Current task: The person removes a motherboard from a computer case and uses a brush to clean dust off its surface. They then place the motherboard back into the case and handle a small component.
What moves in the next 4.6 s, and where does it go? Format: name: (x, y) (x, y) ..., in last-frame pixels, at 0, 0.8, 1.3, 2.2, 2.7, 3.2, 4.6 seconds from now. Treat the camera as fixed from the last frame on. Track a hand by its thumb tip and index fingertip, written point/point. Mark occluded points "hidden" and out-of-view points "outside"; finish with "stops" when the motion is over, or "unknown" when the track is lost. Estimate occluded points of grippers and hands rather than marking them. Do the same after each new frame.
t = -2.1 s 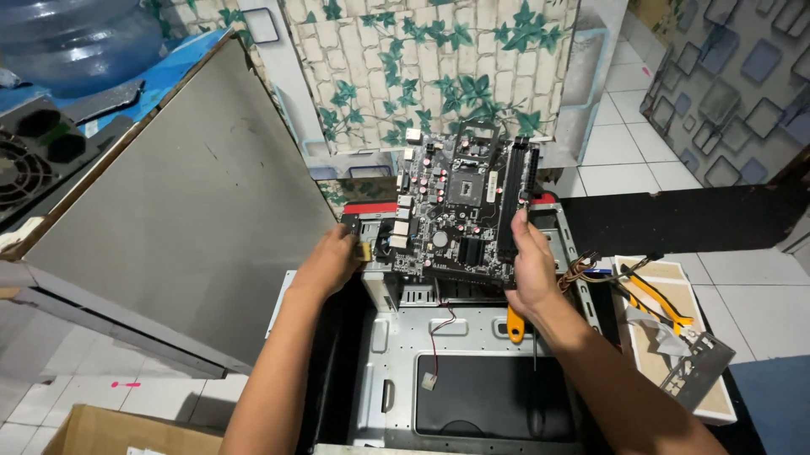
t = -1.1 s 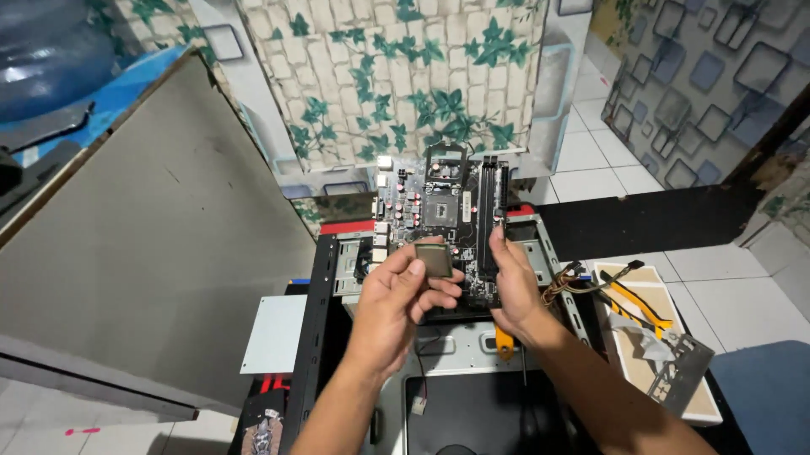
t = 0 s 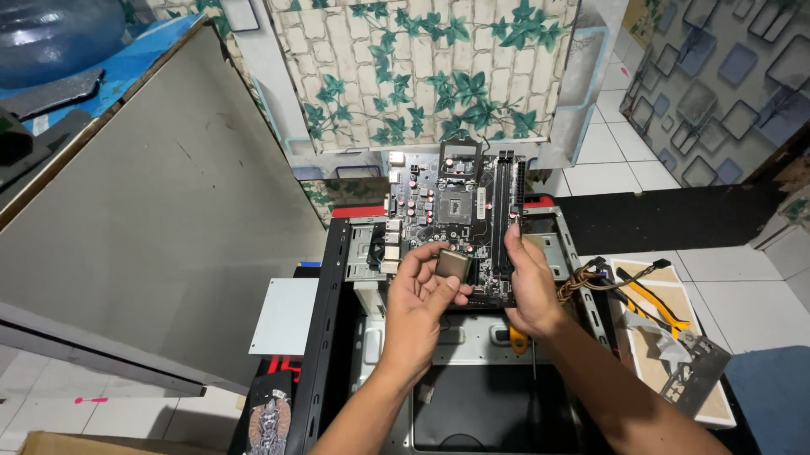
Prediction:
black motherboard: (453, 227) (452, 228) (442, 236) (421, 260) (413, 262) (410, 277) (413, 276)
small square CPU chip: (453, 265) (448, 263) (438, 263) (411, 245) (401, 239) (396, 245) (402, 256)
left hand: (457, 276)/(447, 246) (454, 279)/(443, 239) (445, 276)/(434, 248) (402, 254)/(398, 232) (392, 247)/(389, 224) (391, 250)/(390, 233) (401, 276)/(393, 248)
right hand: (513, 225)/(487, 237) (509, 221)/(486, 230) (503, 228)/(497, 236) (483, 248)/(462, 273) (483, 255)/(462, 275) (452, 253)/(456, 268) (456, 252)/(460, 267)

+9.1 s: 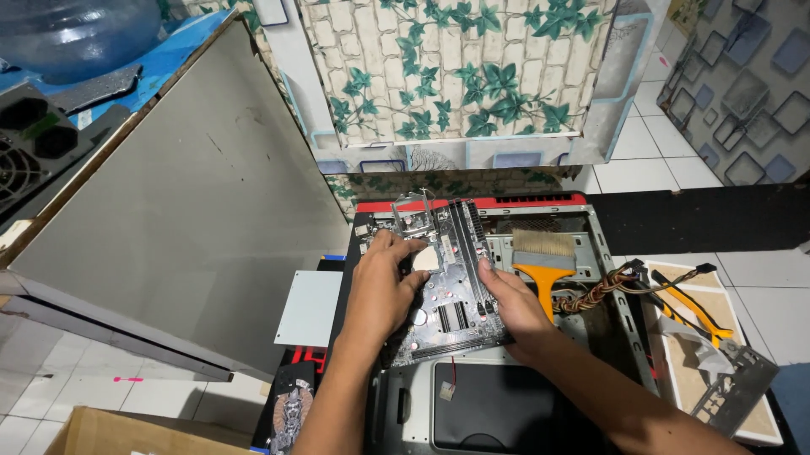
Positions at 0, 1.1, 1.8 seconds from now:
left hand: (424, 274)/(424, 245) (382, 224)/(363, 211) (432, 252)/(374, 233)
right hand: (485, 258)/(483, 271) (491, 248)/(494, 263) (506, 255)/(484, 263)

